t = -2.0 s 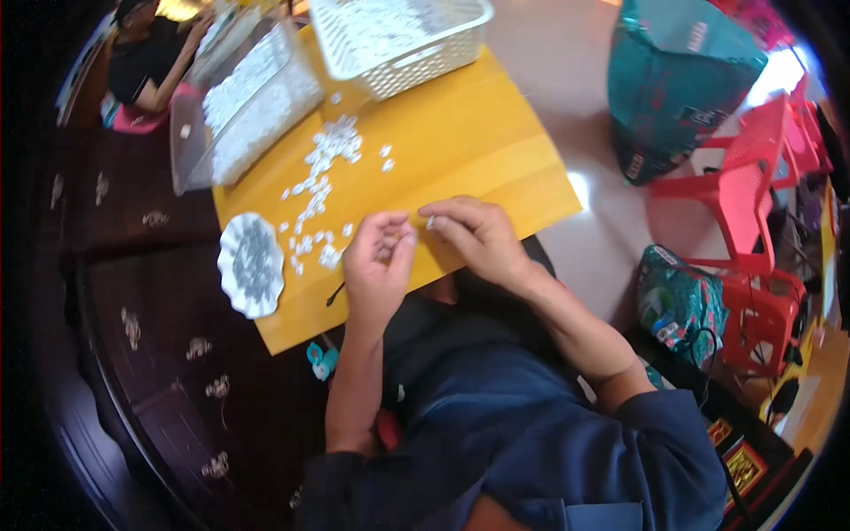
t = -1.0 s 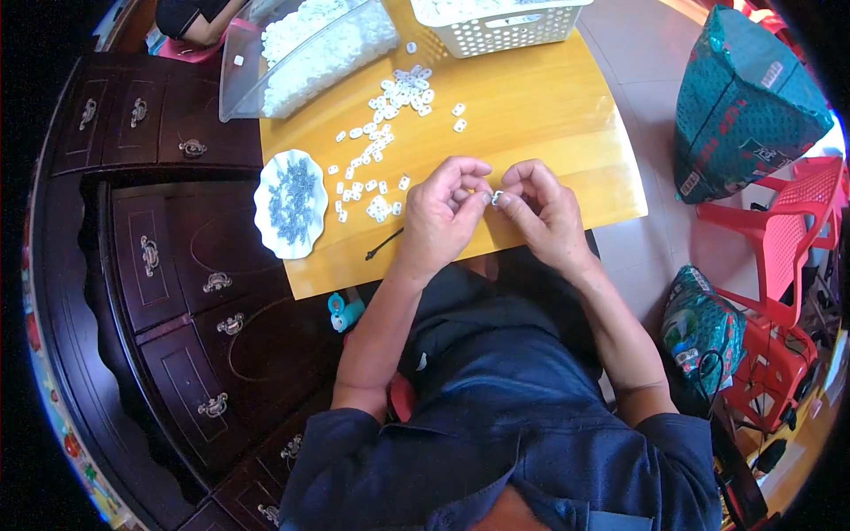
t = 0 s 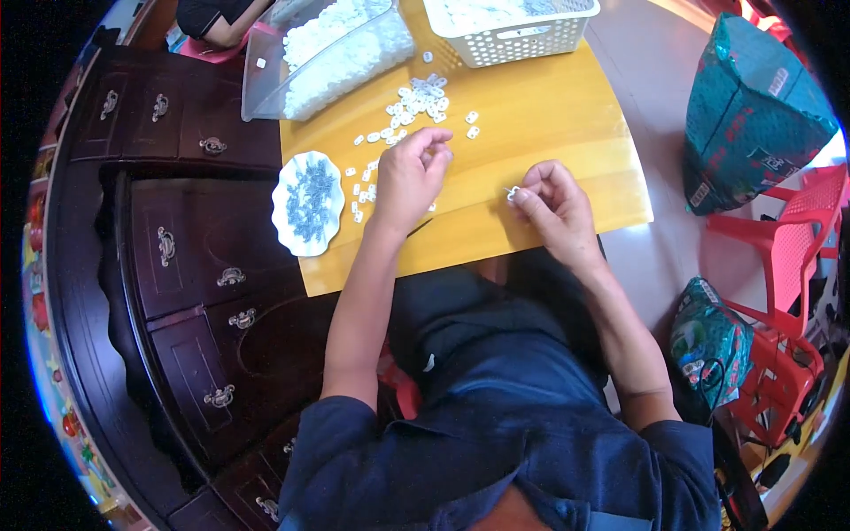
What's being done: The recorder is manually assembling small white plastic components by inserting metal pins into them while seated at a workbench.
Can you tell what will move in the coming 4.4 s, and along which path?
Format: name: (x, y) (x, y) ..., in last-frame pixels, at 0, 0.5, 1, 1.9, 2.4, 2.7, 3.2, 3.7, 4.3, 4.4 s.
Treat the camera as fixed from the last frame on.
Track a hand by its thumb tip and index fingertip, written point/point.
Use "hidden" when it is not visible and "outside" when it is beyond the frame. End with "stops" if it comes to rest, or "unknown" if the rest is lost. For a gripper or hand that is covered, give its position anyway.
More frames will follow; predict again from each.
white oval plastic piece with holes: hidden hidden hidden (486, 173) (499, 184) (501, 184) (504, 183) stops
left hand: (445, 155)/(447, 138) (428, 120)/(432, 110) (435, 130)/(440, 117) (484, 182)/(489, 164) (495, 194)/(504, 172) (495, 193)/(505, 170) (496, 195)/(506, 172) stops

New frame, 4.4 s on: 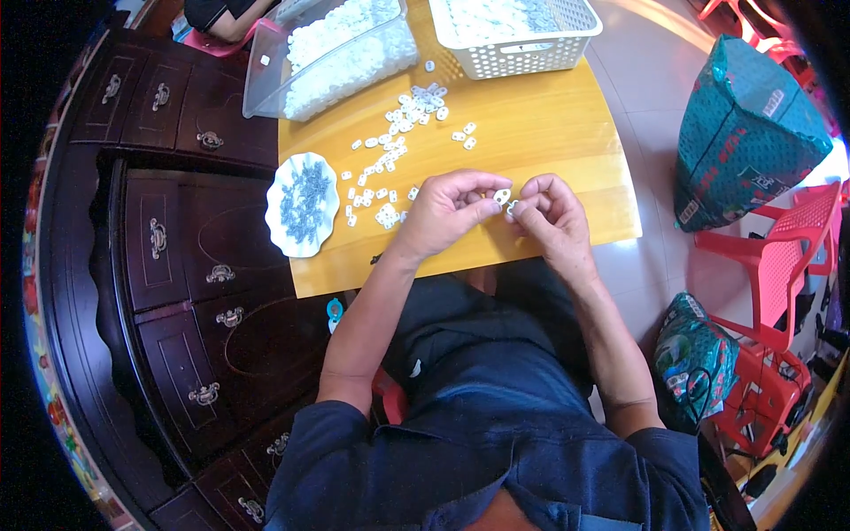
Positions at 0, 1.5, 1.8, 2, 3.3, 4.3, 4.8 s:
small white plastic piece: (512, 208) (518, 212) (519, 210) (518, 210) (514, 205) (411, 100) hidden
white oval plastic piece with holes: (502, 196) (516, 205) (516, 204) (517, 203) (514, 201) (411, 98) hidden
left hand: (495, 204)/(505, 185) (519, 219)/(522, 189) (525, 219)/(524, 190) (524, 218)/(525, 189) (520, 207)/(524, 187) (431, 104)/(432, 91) (414, 184)/(412, 180)

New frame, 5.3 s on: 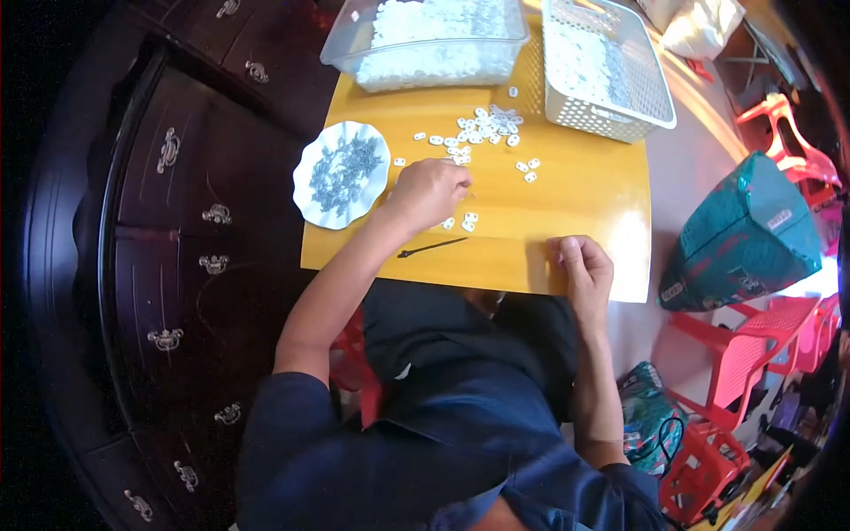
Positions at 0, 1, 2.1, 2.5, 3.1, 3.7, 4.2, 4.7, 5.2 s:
small white plastic piece: (530, 177) hidden (550, 239) (549, 238) (560, 233) (534, 223) (540, 221) (540, 227) (541, 229)
left hand: (464, 188)/(464, 184) (475, 229)/(479, 218) (542, 237)/(542, 233) (545, 230)/(547, 230) (551, 227)/(550, 229) (528, 217)/(529, 221) (535, 214)/(531, 220) (532, 222)/(532, 224) (532, 228)/(530, 227)
right hand: (567, 239)/(554, 247) (534, 177)/(541, 174) (555, 241)/(554, 234) (555, 241)/(553, 234) (566, 234)/(564, 230) (538, 224)/(538, 220) (541, 223)/(542, 221) (543, 229)/(540, 226) (547, 231)/(544, 228)

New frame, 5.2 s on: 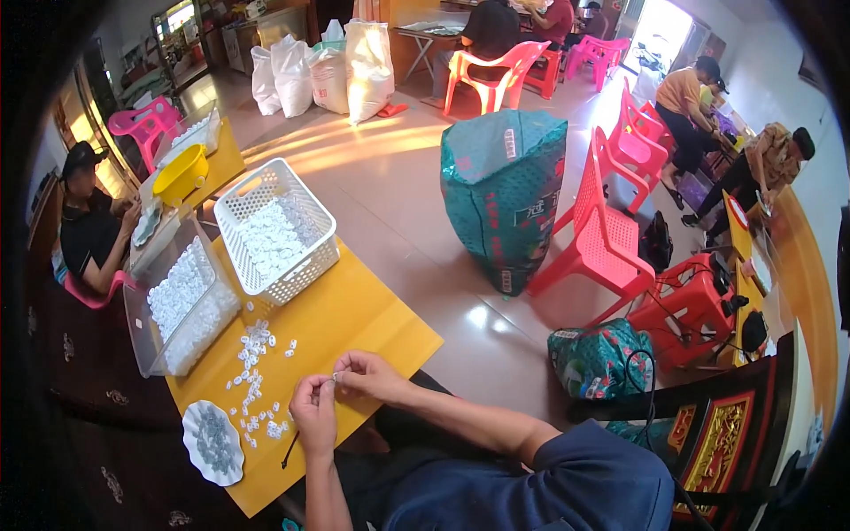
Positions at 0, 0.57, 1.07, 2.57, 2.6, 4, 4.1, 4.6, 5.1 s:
left hand: (329, 382)/(328, 382) (328, 369)/(320, 361) (329, 374)/(318, 363) (332, 374)/(315, 358) (331, 373)/(314, 358) (275, 345)/(275, 337) (279, 345)/(279, 336) (285, 346)/(282, 339) (298, 369)/(299, 363)

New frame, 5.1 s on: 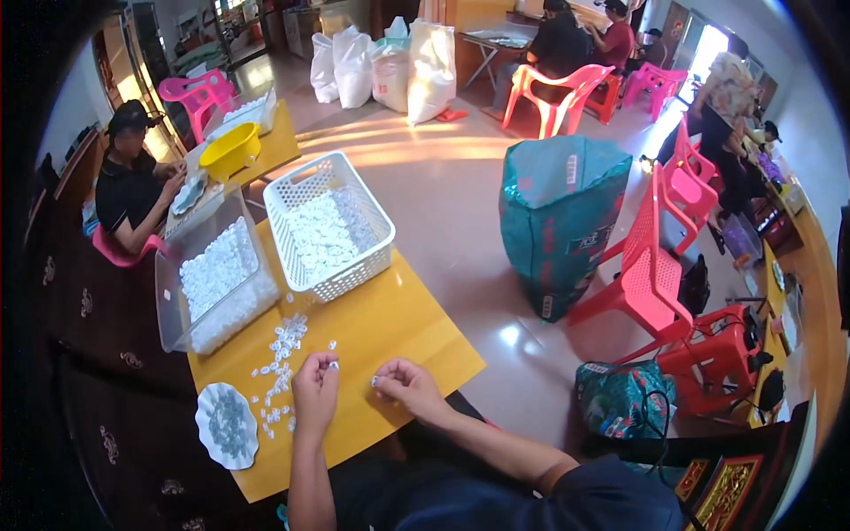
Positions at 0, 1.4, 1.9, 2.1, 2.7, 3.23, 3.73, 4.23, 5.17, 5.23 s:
white oval plastic piece with holes: (333, 365) (362, 381) (359, 381) (349, 389) (343, 380) (354, 377) (365, 377) (370, 376) stops
left hand: (333, 367)/(335, 361) (359, 386)/(362, 376) (355, 381)/(359, 372) (343, 385)/(349, 382) (344, 382)/(346, 376) (355, 385)/(354, 368) (366, 386)/(364, 371) (366, 383)/(368, 368) stops

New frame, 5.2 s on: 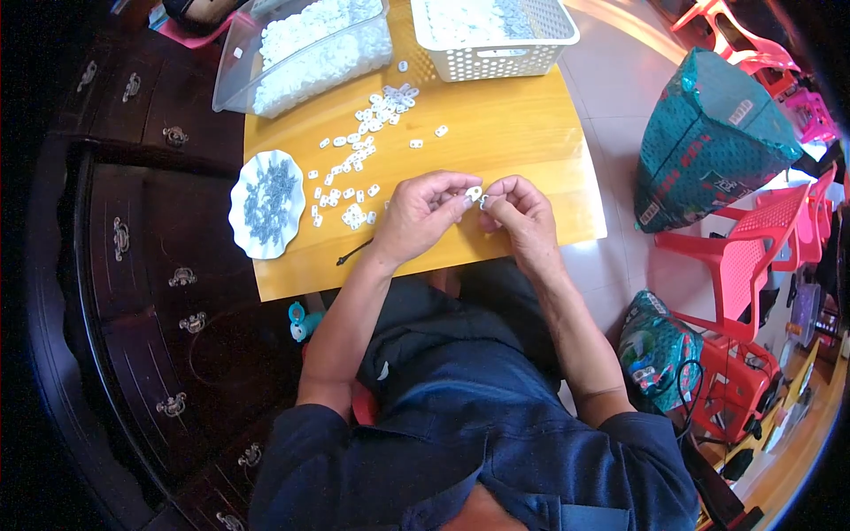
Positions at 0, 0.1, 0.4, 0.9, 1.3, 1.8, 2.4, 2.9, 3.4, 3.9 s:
left hand: (467, 197)/(477, 182) (467, 198)/(476, 183) (472, 199)/(478, 182) (477, 198)/(484, 182) (472, 203)/(478, 190) (486, 201)/(491, 172) (488, 203)/(488, 181) (488, 205)/(487, 181) (489, 201)/(488, 181) (492, 195)/(491, 178)
right hand: (488, 198)/(489, 197) (489, 197)/(490, 196) (490, 197)/(491, 195) (491, 190)/(491, 187) (482, 199)/(480, 197) (491, 185)/(483, 188) (497, 188)/(486, 199) (500, 186)/(486, 191) stops

